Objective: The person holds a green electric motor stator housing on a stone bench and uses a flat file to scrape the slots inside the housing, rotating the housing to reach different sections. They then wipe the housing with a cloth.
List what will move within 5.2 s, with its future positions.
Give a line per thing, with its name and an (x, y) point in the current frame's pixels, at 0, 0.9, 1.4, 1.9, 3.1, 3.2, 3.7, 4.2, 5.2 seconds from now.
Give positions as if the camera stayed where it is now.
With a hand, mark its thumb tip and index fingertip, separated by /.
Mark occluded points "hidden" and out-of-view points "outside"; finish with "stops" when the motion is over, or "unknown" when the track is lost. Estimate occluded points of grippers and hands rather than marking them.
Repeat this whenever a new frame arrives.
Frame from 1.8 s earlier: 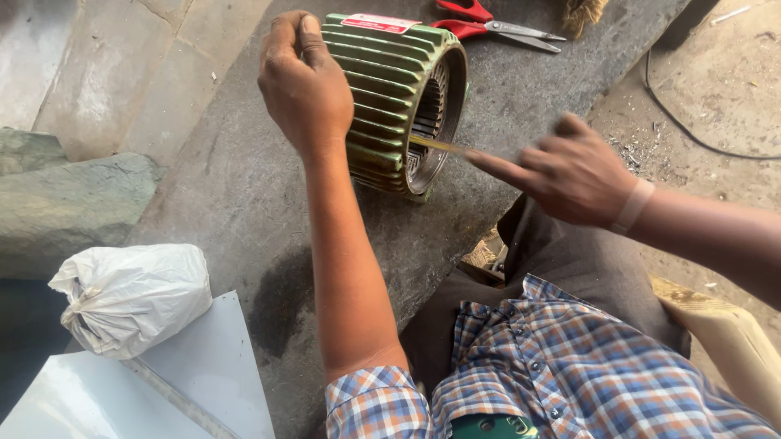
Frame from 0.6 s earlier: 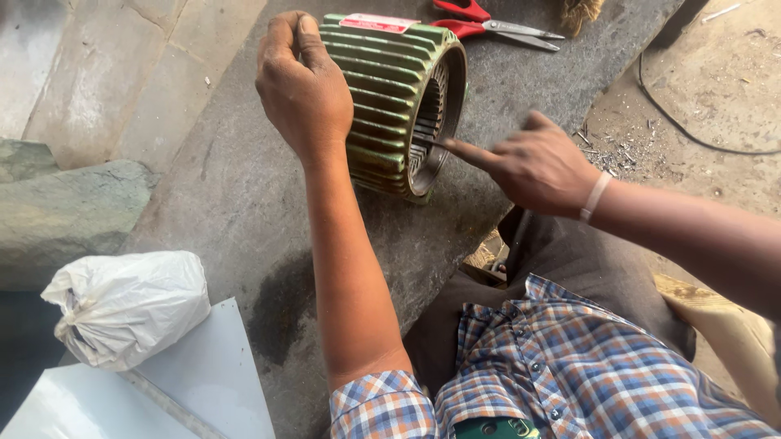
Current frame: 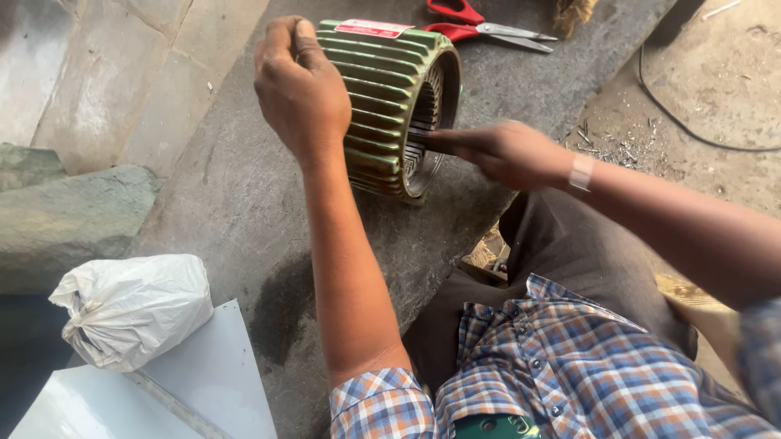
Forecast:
flat metal file: (421, 138) (416, 142) (408, 142) (460, 149) (407, 149) (415, 148) (427, 149) (433, 144) (467, 175)
right hand: (454, 155)/(424, 134) (472, 150)/(427, 135) (455, 145)/(415, 130) (523, 179)/(492, 142) (456, 149)/(411, 138) (473, 157)/(428, 142) (463, 167)/(431, 141) (458, 154)/(433, 134) (512, 200)/(487, 164)

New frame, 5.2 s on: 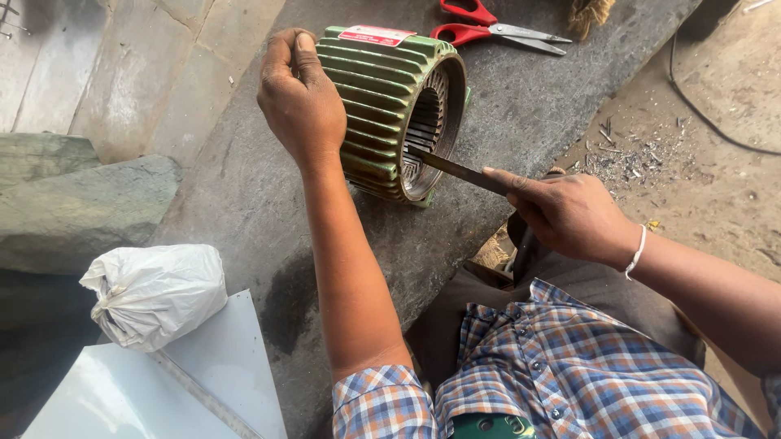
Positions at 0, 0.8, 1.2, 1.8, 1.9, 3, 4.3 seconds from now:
flat metal file: (473, 178) (410, 154) (426, 155) (418, 143) (437, 157) (495, 144) (438, 164)
right hand: (518, 204)/(494, 168) (460, 158)/(413, 142) (465, 179)/(441, 150) (444, 160)/(422, 138) (460, 166)/(432, 140) (545, 182)/(518, 152) (465, 178)/(439, 151)

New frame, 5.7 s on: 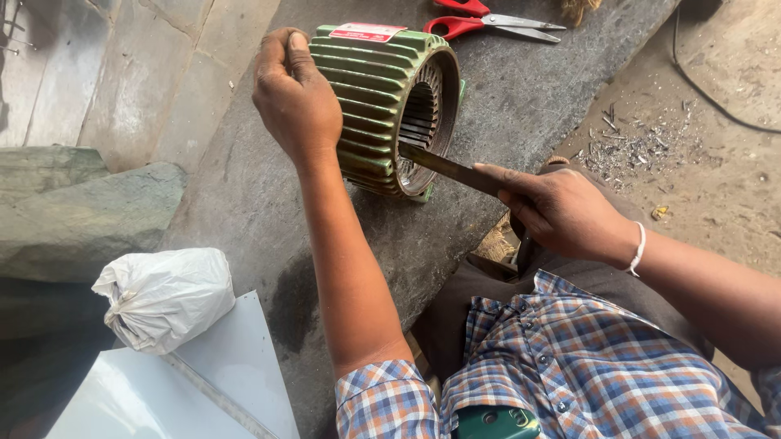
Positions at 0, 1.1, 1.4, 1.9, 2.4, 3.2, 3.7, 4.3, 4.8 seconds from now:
flat metal file: (464, 176) (464, 180) (412, 154) (417, 153) (457, 176) (408, 144) (409, 148) (459, 180) (457, 175)
right hand: (508, 202)/(481, 166) (500, 198)/(471, 165) (426, 166)/(401, 142) (444, 157)/(422, 141) (497, 196)/(471, 166) (423, 159)/(397, 139) (432, 166)/(406, 143) (475, 193)/(445, 158) (478, 172)/(452, 160)

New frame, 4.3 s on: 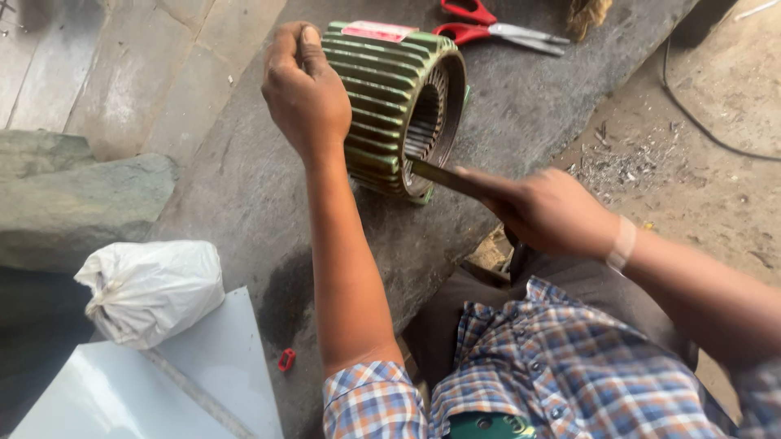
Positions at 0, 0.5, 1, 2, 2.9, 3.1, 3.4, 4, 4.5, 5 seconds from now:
flat metal file: (459, 184) (457, 179) (444, 176) (457, 167) (417, 153) (425, 162) (408, 150) (451, 181) (452, 179) (421, 162)
right hand: (474, 198)/(446, 163) (478, 178)/(452, 165) (448, 175)/(425, 152) (502, 185)/(477, 160) (432, 168)/(407, 142) (445, 176)/(417, 146) (428, 171)/(403, 142) (475, 197)/(451, 168) (476, 180)/(450, 163) (443, 171)/(419, 158)

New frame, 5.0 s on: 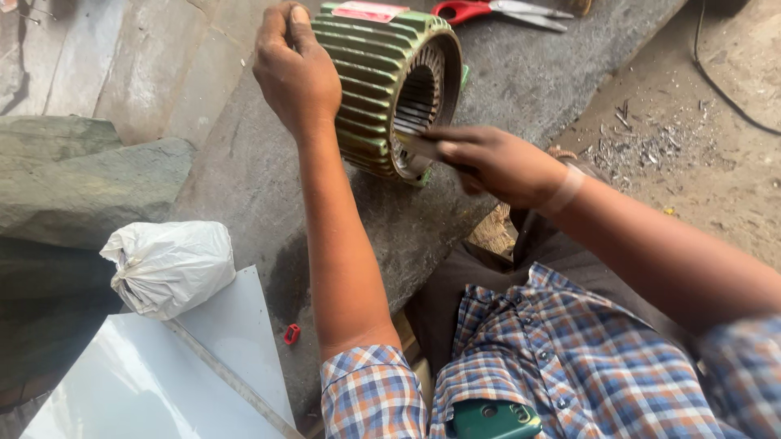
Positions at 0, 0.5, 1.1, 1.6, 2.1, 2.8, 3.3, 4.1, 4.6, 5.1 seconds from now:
flat metal file: (422, 145) (405, 131) (476, 134) (447, 158) (423, 141) (420, 141) (446, 165) (421, 152) (439, 164) (486, 155)
right hand: (443, 154)/(421, 141) (415, 150)/(396, 128) (520, 162)/(501, 134) (463, 171)/(440, 143) (438, 154)/(417, 129) (437, 159)/(410, 125) (452, 176)/(425, 140) (443, 151)/(414, 141) (452, 173)/(426, 139) (512, 161)/(481, 132)

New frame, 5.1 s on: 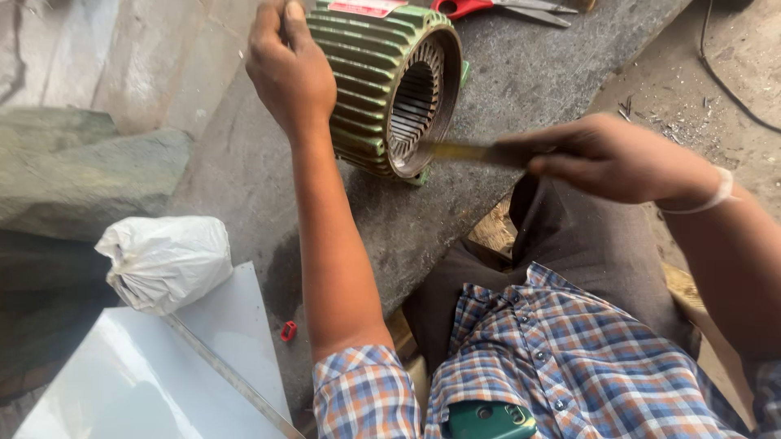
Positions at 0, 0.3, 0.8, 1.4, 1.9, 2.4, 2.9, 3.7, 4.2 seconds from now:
flat metal file: (486, 155) (449, 147) (417, 141) (414, 136) (402, 125) (405, 139) (421, 136) (413, 150) (442, 153)
left hand: (289, 5)/(297, 11) (288, 5)/(298, 13) (289, 5)/(303, 15) (289, 5)/(295, 8) (289, 5)/(298, 7) (287, 5)/(297, 7) (289, 5)/(299, 7) (291, 11)/(303, 27) (289, 10)/(296, 25)
right hand: (512, 161)/(481, 130) (489, 165)/(465, 141) (431, 156)/(411, 126) (420, 149)/(400, 119) (420, 150)/(402, 120) (430, 158)/(408, 127) (439, 156)/(411, 123) (433, 153)/(405, 138) (445, 143)/(412, 134)

